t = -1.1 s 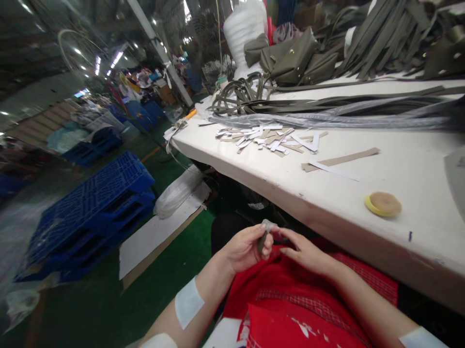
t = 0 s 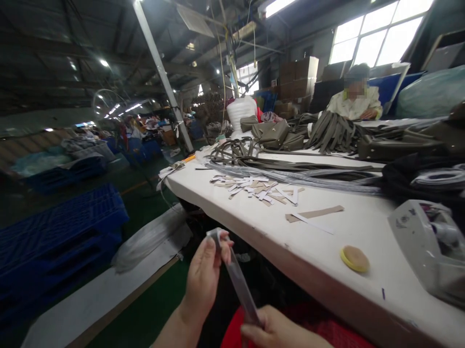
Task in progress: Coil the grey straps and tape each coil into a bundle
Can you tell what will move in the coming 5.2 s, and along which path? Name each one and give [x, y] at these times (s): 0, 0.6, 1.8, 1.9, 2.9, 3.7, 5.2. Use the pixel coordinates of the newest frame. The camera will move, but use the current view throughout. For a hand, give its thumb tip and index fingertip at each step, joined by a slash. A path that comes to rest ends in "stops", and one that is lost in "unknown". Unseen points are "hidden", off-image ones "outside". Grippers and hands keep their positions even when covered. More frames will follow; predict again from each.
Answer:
grey strap in clear sleeve: [234, 272] [256, 270] [229, 255] [243, 253] [231, 249] [249, 258] outside
left hand: [218, 243]/[231, 239] [242, 249]/[262, 276] [220, 235]/[228, 229] [249, 260]/[246, 254] [229, 238]/[235, 232] [238, 242]/[254, 248] [279, 336]/outside
right hand: [243, 335]/outside [257, 287]/[249, 285] [250, 316]/[252, 342] [264, 292]/[261, 314] [252, 300]/[249, 313] [251, 287]/[247, 302] unknown

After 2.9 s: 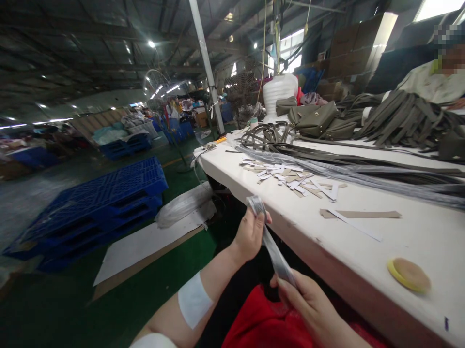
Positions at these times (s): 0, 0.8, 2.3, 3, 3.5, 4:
grey strap in clear sleeve: [264, 228] [281, 241] [285, 334] [291, 337] outside outside
left hand: [266, 218]/[270, 214] [273, 223]/[288, 232] [302, 317]/outside [304, 322]/outside [312, 338]/outside [318, 343]/outside
right hand: [282, 278]/[276, 288] [281, 267]/[274, 279] unknown

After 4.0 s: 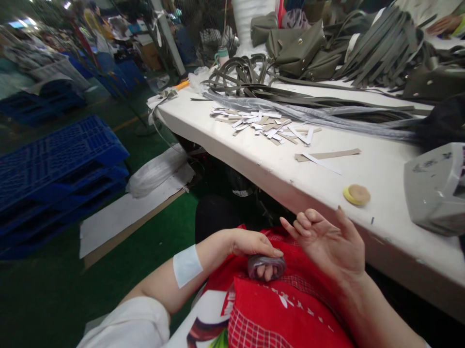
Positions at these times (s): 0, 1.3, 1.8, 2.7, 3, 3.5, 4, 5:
grey strap in clear sleeve: [266, 267] [268, 261] [264, 261] [276, 262] [276, 257] [272, 254] [270, 249] [265, 253]
white and brown paper strip: [321, 163] [321, 163] [321, 163] [321, 163] [315, 159] [310, 166] [289, 246] [269, 239]
left hand: [286, 253]/[273, 279] [287, 249]/[278, 273] [282, 235]/[277, 268] [279, 242]/[283, 249] [278, 239]/[280, 247] [275, 236]/[276, 244] [271, 231]/[274, 233] [268, 233]/[268, 240]
right hand: [336, 209]/[316, 219] [287, 230]/[278, 221] [271, 255]/[269, 258] [284, 238]/[280, 242] [321, 164]/[321, 163] [317, 177]/[312, 178] [302, 240]/[297, 255] [272, 246]/[275, 250]

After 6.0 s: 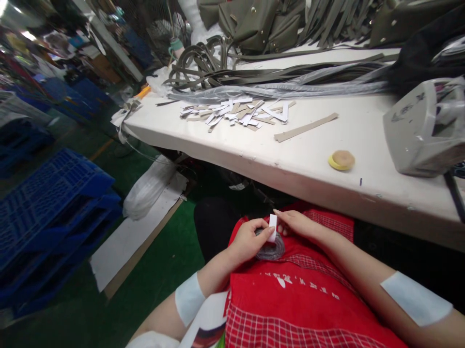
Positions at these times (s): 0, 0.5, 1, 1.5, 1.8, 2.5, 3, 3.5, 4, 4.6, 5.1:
grey strap in clear sleeve: [271, 246] [268, 245] [272, 243] [274, 246] [262, 247] [281, 217] [287, 212] [292, 206] [285, 205] [276, 201] [280, 205]
white and brown paper strip: [272, 227] [268, 227] [270, 228] [273, 235] [262, 232] [279, 210] [286, 208] [289, 207] [284, 207] [275, 201] [280, 206]
piece of clear tape: hidden hidden hidden hidden hidden hidden outside [452, 177] [292, 214] [289, 210] [285, 209]
left hand: [274, 229]/[272, 236] [270, 227]/[267, 234] [274, 230]/[269, 228] [278, 236]/[271, 229] [273, 236]/[274, 234] [283, 209]/[283, 201] [287, 208]/[286, 201] [296, 209]/[292, 196] [293, 210]/[288, 196] [283, 203]/[280, 190] [285, 211]/[285, 195]
right hand: [269, 214]/[276, 229] [269, 216]/[269, 224] [269, 227]/[274, 230] [271, 235]/[275, 235] [277, 241]/[265, 235] outside outside [450, 169]/[453, 178] [292, 211]/[299, 224] [290, 211]/[298, 223] [287, 209]/[292, 220]

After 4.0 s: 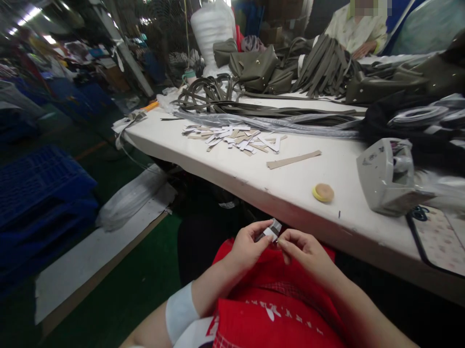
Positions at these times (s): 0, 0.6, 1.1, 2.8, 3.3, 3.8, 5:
grey strap in clear sleeve: [271, 231] [264, 226] [266, 231] [285, 215] outside hidden hidden
white and brown paper strip: [270, 234] [263, 227] [267, 233] [284, 224] hidden hidden hidden
grey strap in clear sleeve: hidden hidden hidden hidden hidden [330, 105] [244, 122]
left hand: [278, 237]/[275, 222] [269, 230]/[268, 216] [271, 237]/[272, 221] unknown
right hand: [277, 239]/[283, 253] [275, 238]/[282, 252] [272, 236]/[277, 248] [282, 228]/[278, 224] [448, 85]/[464, 80] [339, 101]/[341, 103] [298, 148]/[301, 150]

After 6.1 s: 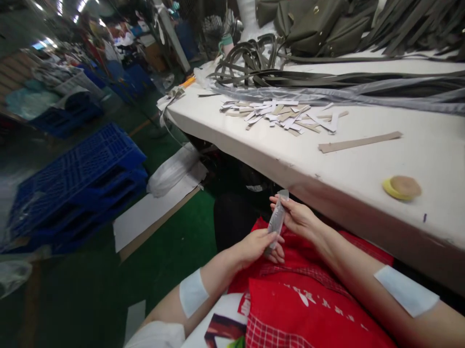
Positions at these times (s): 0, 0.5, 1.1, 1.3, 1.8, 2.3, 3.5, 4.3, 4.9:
grey strap in clear sleeve: [277, 218] [277, 243] [275, 241] [275, 243] [274, 246] [276, 248] [274, 194] [279, 189] [287, 205]
left hand: [280, 231]/[282, 242] [280, 237]/[281, 259] [276, 224]/[277, 252] [277, 228]/[278, 254] [271, 228]/[277, 260] [274, 237]/[281, 266] [260, 171]/[281, 177] [264, 170]/[290, 186] [287, 187]/[295, 222]
right hand: [277, 199]/[276, 198] [283, 247]/[272, 234] [279, 239]/[277, 239] [280, 240]/[277, 240] [282, 241]/[279, 244] [283, 242]/[281, 247] [270, 231]/[275, 247] [280, 213]/[277, 221] [300, 207]/[287, 187]

